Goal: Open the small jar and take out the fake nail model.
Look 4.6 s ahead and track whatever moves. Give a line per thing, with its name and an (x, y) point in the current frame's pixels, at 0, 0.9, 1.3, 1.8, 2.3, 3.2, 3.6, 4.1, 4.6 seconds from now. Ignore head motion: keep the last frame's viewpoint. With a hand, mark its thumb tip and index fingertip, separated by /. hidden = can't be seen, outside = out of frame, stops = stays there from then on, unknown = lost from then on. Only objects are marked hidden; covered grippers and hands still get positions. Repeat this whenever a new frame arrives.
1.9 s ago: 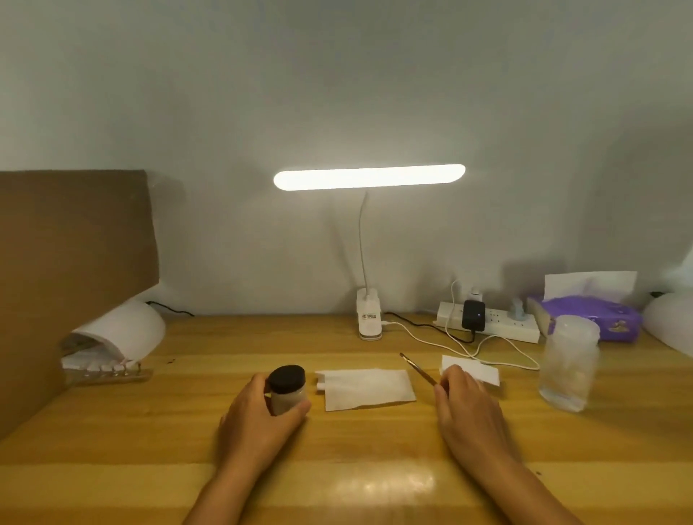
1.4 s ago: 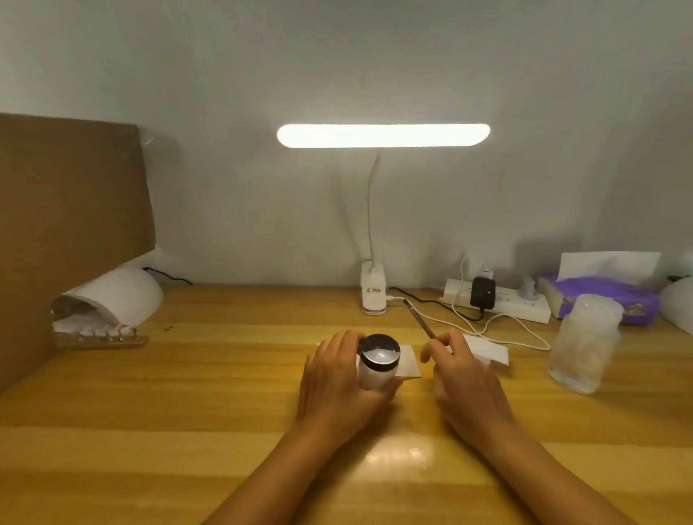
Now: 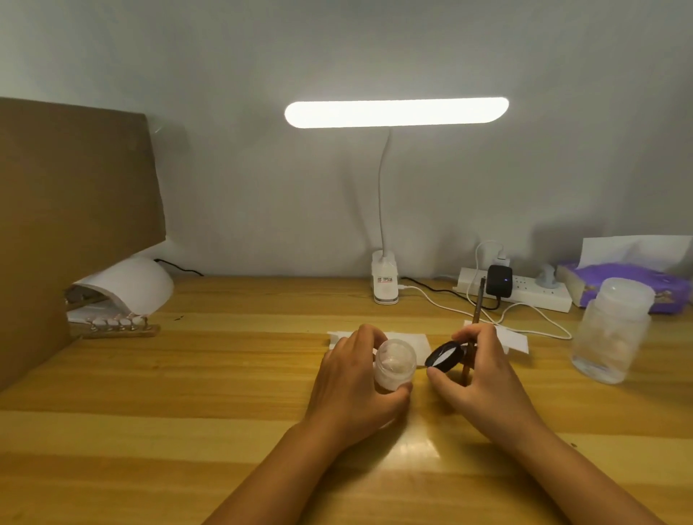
small translucent jar: (394, 366) (399, 370) (406, 377) (405, 368) (410, 375) (411, 373) (422, 387) (394, 370) (377, 362)
black jar lid: (444, 356) (424, 361) (431, 361) (428, 359) (431, 359) (432, 357) (448, 374) (395, 347) (378, 341)
thin brown nail brush: (473, 331) (441, 336) (453, 340) (455, 343) (456, 342) (456, 342) (456, 333) (448, 362) (442, 367)
left hand: (416, 385)/(391, 347) (426, 396)/(412, 341) (429, 405)/(412, 357) (426, 383)/(411, 346) (436, 393)/(419, 344) (440, 394)/(421, 341) (456, 408)/(428, 362) (422, 376)/(382, 327) (173, 331)/(81, 334)
right hand: (425, 374)/(452, 339) (410, 379)/(413, 332) (413, 364)/(428, 352) (417, 374)/(428, 344) (413, 372)/(429, 358) (426, 362)/(426, 342) (427, 350)/(448, 373) (452, 379)/(428, 353) (419, 393)/(422, 368)

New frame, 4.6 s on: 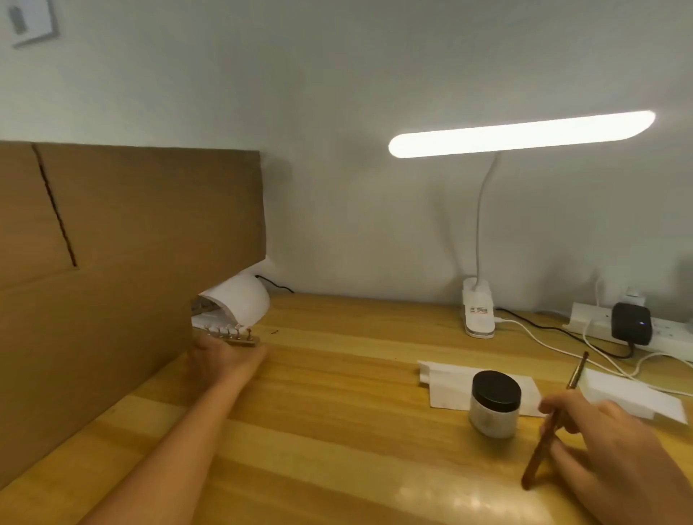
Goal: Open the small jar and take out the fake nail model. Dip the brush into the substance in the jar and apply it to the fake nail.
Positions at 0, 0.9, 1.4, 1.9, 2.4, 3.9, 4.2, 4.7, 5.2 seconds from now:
small translucent jar: (494, 413) (494, 413) (486, 417) (515, 406) (556, 411) (553, 409) (553, 409) (558, 409) (558, 413)
black jar lid: (496, 390) (496, 390) (491, 392) (525, 384) (574, 389) (646, 433) (627, 440) stops
thin brown nail brush: (553, 422) (548, 409) (548, 396) (559, 393) (601, 391) (665, 412) (659, 414) (596, 405) (591, 396)
wooden stand with fake nails: (230, 339) (283, 369) (461, 429) (493, 451) (552, 455) (495, 405) (482, 401) (481, 399) (477, 398)
pink fake nail on a peg: hidden hidden hidden hidden hidden (480, 414) (462, 409) (443, 398) (438, 392)
pink fake nail on a peg: hidden hidden hidden hidden hidden (483, 398) (470, 396) (457, 394) (456, 390)
folded white paper towel: (460, 388) (460, 388) (460, 388) (478, 383) (522, 375) stops
left hand: (267, 345)/(198, 340) (321, 397)/(270, 329) (478, 482)/(444, 359) (504, 521)/(487, 393) (559, 510)/(528, 380) (513, 440)/(483, 383) (482, 420)/(467, 387) (466, 401)/(457, 368) (467, 398)/(442, 374)
right hand: (522, 447)/(527, 419) (495, 431)/(514, 402) (493, 417)/(517, 366) (502, 406)/(542, 363) (535, 408)/(583, 362) (630, 409)/(633, 408) (624, 419)/(627, 407) (537, 416)/(575, 372) (556, 407)/(571, 364)

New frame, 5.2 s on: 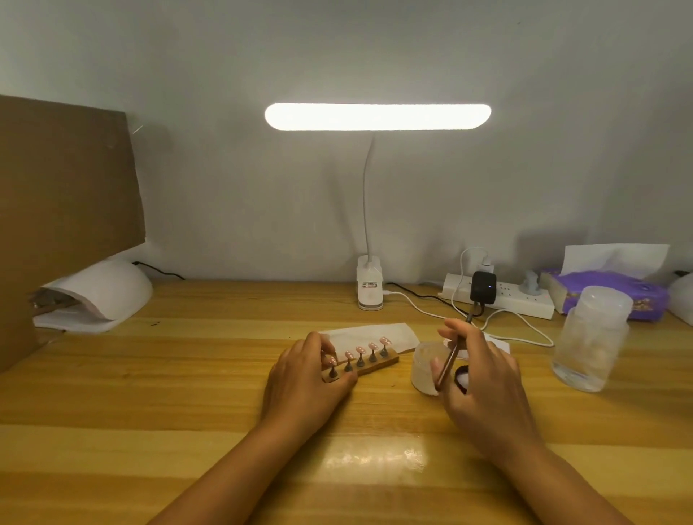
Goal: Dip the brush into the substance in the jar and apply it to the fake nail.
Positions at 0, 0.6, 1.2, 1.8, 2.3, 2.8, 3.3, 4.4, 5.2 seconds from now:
small translucent jar: (430, 368) (403, 371) (381, 372) (384, 377) (385, 378) (385, 376) (385, 378) (387, 376) (415, 371)
thin brown nail brush: (454, 351) (433, 366) (465, 364) (424, 377) (426, 373) (422, 377) (424, 372) (436, 380) (443, 359)
left hand: (357, 367)/(335, 347) (413, 414)/(397, 347) (402, 397)/(384, 349) (401, 401)/(389, 352) (405, 405)/(390, 353) (408, 401)/(386, 353) (407, 403)/(386, 348) (409, 406)/(381, 359) (396, 392)/(368, 348)
right hand: (428, 363)/(440, 325) (387, 395)/(414, 334) (435, 352)/(425, 337) (403, 377)/(400, 367) (406, 373)/(401, 362) (402, 375)/(399, 363) (404, 373)/(399, 361) (410, 372)/(404, 356) (398, 388)/(427, 344)

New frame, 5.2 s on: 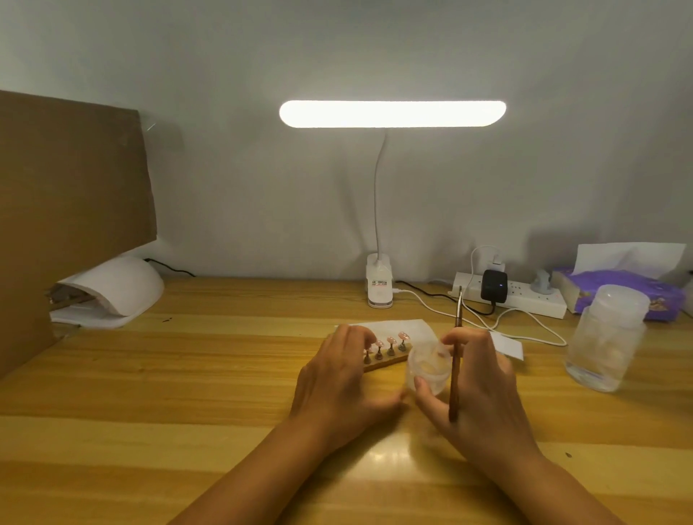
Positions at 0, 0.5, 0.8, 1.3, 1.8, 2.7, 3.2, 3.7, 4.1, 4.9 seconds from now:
small translucent jar: (429, 369) (439, 364) (443, 360) (442, 353) stops
thin brown nail brush: (456, 357) (462, 356) (465, 353) (474, 369) (483, 377) (474, 385) (474, 386) (472, 386) stops
pink fake nail on a peg: hidden (352, 352) (353, 353) (395, 383) stops
left hand: (409, 389)/(381, 346) (361, 359)/(352, 357) (361, 357)/(354, 358) (402, 390)/(397, 388) (396, 392)/(392, 390) stops
right hand: (411, 386)/(441, 342) (426, 369)/(453, 337) (434, 368)/(454, 338) (455, 334)/(438, 329) (423, 356)/(433, 371) (413, 365)/(423, 377) (415, 376)/(423, 384) (415, 361)/(419, 366) (410, 364)/(418, 376) (409, 365)/(417, 379)

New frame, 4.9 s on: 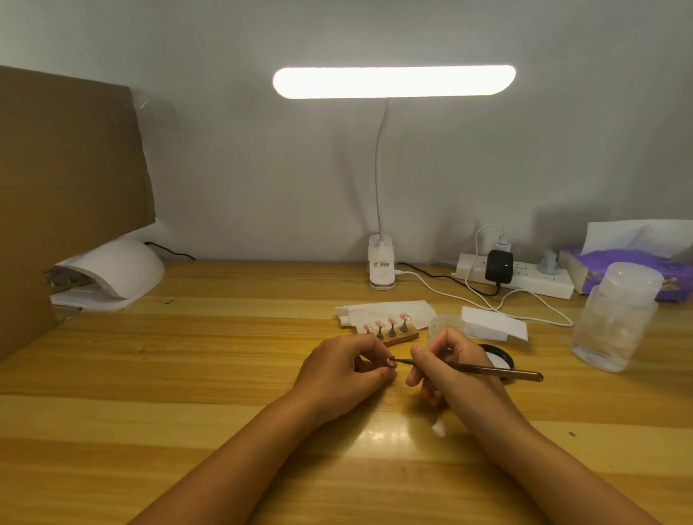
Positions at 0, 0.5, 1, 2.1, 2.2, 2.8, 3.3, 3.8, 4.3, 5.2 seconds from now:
thin brown nail brush: (471, 369) (482, 358) (478, 363) (478, 367) (477, 369) (471, 369) (470, 371) (477, 362) (470, 358) (473, 358)
right hand: (410, 345)/(418, 359) (421, 329)/(420, 336) (419, 346)/(426, 358) (412, 348)/(419, 349) (412, 355)/(418, 358) (408, 345)/(417, 357) (406, 349)/(414, 364) (419, 340)/(426, 355) stops

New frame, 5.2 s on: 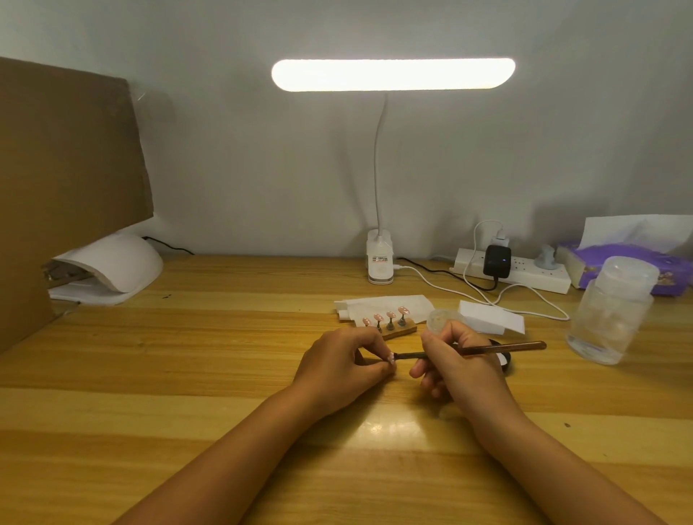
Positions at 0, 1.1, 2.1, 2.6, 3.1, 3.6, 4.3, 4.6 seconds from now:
thin brown nail brush: (471, 351) (473, 357) (495, 354) (494, 356) (497, 337) (502, 345) (483, 353) (482, 351)
pink fake nail on a peg: (391, 358) (391, 358) (345, 325) (346, 329) stops
pink fake nail on a peg: (366, 323) (366, 323) (366, 323) (366, 323) (366, 323) (364, 330) (429, 369) (431, 372)
left hand: (396, 364)/(393, 362) (398, 364)/(394, 361) (350, 324)/(348, 323) (360, 333)/(351, 329) (368, 325)/(360, 315) (371, 331)/(369, 323) (431, 372)/(430, 364) (431, 375)/(431, 366)
right hand: (422, 332)/(424, 352) (414, 334)/(420, 348) (440, 326)/(440, 339) (441, 313)/(440, 333) (468, 308)/(466, 294) (469, 321)/(475, 329) (448, 330)/(458, 337) (445, 328)/(459, 336)

